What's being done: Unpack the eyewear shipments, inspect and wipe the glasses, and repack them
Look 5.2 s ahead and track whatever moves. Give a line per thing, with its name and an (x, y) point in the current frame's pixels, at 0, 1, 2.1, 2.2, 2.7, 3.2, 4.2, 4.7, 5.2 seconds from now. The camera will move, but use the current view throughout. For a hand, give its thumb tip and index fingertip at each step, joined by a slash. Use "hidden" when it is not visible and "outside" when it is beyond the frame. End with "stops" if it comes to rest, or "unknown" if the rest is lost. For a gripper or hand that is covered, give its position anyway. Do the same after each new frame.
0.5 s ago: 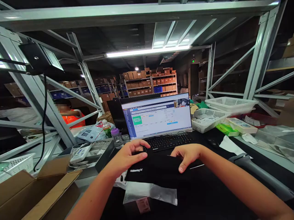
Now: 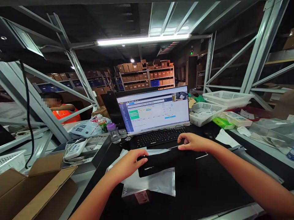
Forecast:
black fabric pouch: (164, 161) (164, 152) (189, 139) (188, 134) (192, 142) (161, 140) (164, 113) (167, 124) (162, 156)
frosted plastic zip bag: (147, 181) (147, 181) (154, 154) (154, 151) (144, 152) (144, 165) (158, 157) (162, 163) (163, 166)
left hand: (148, 159)/(150, 159) (142, 150)/(144, 148) (153, 169)/(151, 173) (156, 165)/(151, 169) (145, 162)/(150, 162) (133, 163)/(139, 163) (150, 146)/(158, 142) (153, 137)/(162, 134) (154, 136)/(156, 120)
right hand: (179, 149)/(179, 144) (182, 141)/(180, 137) (208, 132)/(193, 114) (206, 128)/(192, 112) (191, 118)/(190, 117) (160, 124)/(164, 125) (164, 84)/(163, 85) (164, 100)/(167, 102) (162, 138)/(168, 140)

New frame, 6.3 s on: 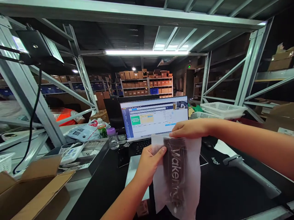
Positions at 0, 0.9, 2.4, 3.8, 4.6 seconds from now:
black fabric pouch: (177, 171) (177, 174) (154, 191) (137, 178) (133, 179)
frosted plastic zip bag: (177, 176) (178, 171) (154, 188) (130, 178) (131, 179)
left hand: (169, 146)/(171, 145) (175, 154)/(173, 147) (138, 149)/(145, 148) (116, 162)/(116, 154) (121, 175)/(119, 187)
right hand: (171, 138)/(180, 146) (178, 149)/(188, 155) (131, 153)/(129, 155) (136, 144)/(145, 145) outside/(122, 214)

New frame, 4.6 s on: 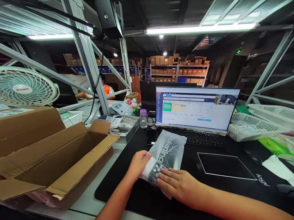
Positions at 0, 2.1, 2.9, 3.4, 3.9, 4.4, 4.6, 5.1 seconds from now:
black fabric pouch: (163, 159) (134, 168) stops
frosted plastic zip bag: (164, 159) (140, 169) (137, 167) stops
silver eyewear box sleeve with label: (156, 166) (156, 166) (167, 159) (169, 149) (162, 147) (163, 143) stops
silver inner box tray: (224, 167) (225, 163) (213, 153) (201, 145) (197, 144) (198, 144) (197, 145) (200, 145)
black zippered glasses case: (224, 166) (223, 161) (211, 151) (200, 144) (196, 143) (197, 142) (197, 144) (202, 143)
left hand: (154, 152)/(150, 160) (170, 189)/(147, 170) (158, 154)/(189, 155) (169, 154)/(162, 124) (151, 147)/(164, 123) (204, 184)/(206, 159) (198, 169)/(195, 156) (196, 171)/(191, 149)
right hand: (166, 196)/(155, 184) (227, 180)/(224, 171) (208, 162)/(209, 163) (203, 152)/(202, 152) (201, 150)/(200, 149) (202, 150)/(199, 143) (201, 149)/(201, 142) (206, 137)/(205, 139)

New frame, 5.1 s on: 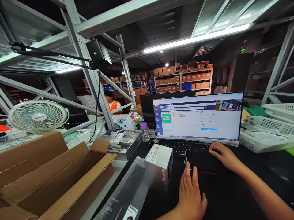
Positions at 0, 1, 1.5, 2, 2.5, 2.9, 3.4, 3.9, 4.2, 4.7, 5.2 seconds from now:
silver inner box tray: (202, 163) (214, 159) stops
black zippered glasses case: (204, 161) (217, 168) (237, 191) (220, 183) (208, 182) (208, 187) (209, 201) (211, 200) (208, 194) (224, 199) (224, 199)
mirrored sports sunglasses: hidden hidden hidden hidden (199, 162) (204, 170) (212, 186) (264, 179) (265, 181) (273, 172) (218, 177)
white translucent protective sleeve: hidden hidden hidden hidden (199, 162) (204, 170) (212, 186) (264, 179) (265, 181) (273, 172) (218, 177)
gray cleaning cloth: hidden hidden hidden hidden hidden hidden hidden (258, 192) (268, 191) (253, 187) (253, 187)
left hand: (204, 195)/(194, 167) (217, 177)/(203, 153) (210, 191)/(202, 159) (215, 175)/(206, 162) (194, 157)/(201, 160) (196, 171)/(191, 162) outside/(210, 217) outside/(209, 219) (208, 209)/(197, 202) (215, 211)/(211, 181) (214, 180)/(214, 166)
right hand: (210, 151)/(210, 153) (231, 156)/(232, 157) (229, 162)/(236, 170) (229, 214)/outside outside (225, 199)/(209, 180) (222, 196)/(218, 186) (261, 170)/(250, 166) (266, 177)/(254, 166) (272, 171)/(256, 159) (234, 187)/(214, 161)

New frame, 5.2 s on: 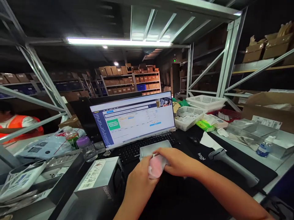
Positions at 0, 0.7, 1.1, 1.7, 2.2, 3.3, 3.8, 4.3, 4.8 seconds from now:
black zippered glasses case: (157, 184) (157, 184) (157, 184) (146, 196) hidden hidden hidden (164, 180) (164, 180)
mirrored sports sunglasses: (157, 166) (161, 184) (184, 219) outside (149, 184) (150, 184) (158, 177) (178, 133) (168, 155)
white translucent protective sleeve: (157, 166) (161, 184) (184, 218) outside (146, 185) (148, 184) (156, 178) (152, 156) (158, 174)
small clear lens insert frame: hidden (174, 147) (160, 161) (149, 193) hidden hidden hidden hidden hidden
left hand: (155, 170)/(155, 158) (149, 190)/(151, 183) outside/(160, 217) outside (135, 196)/(135, 189) (140, 191)/(137, 189) (135, 181)/(144, 178) (140, 170)/(143, 166) (156, 180)/(149, 185)
right hand: (166, 168)/(152, 154) (178, 148)/(179, 150) (169, 160)/(170, 163) (160, 187)/(164, 192) (166, 171)/(163, 170) (163, 186)/(162, 184) (168, 175)/(164, 172) (185, 137)/(185, 139) (179, 147)/(176, 147)

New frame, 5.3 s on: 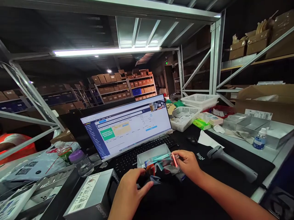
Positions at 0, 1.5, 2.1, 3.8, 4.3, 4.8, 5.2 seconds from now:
mirrored sports sunglasses: (162, 164) (160, 151) (159, 172) hidden (138, 152) (137, 149) (125, 153)
white wipe: (208, 140) (208, 140) (208, 140) (208, 140) (195, 145) (174, 154) (143, 167)
left hand: (149, 182)/(145, 171) (146, 171)/(147, 171) (142, 179)/(147, 174) unknown
right hand: (174, 156)/(170, 159) (174, 154)/(182, 160) (172, 156)/(172, 159) (183, 144)/(183, 140) unknown

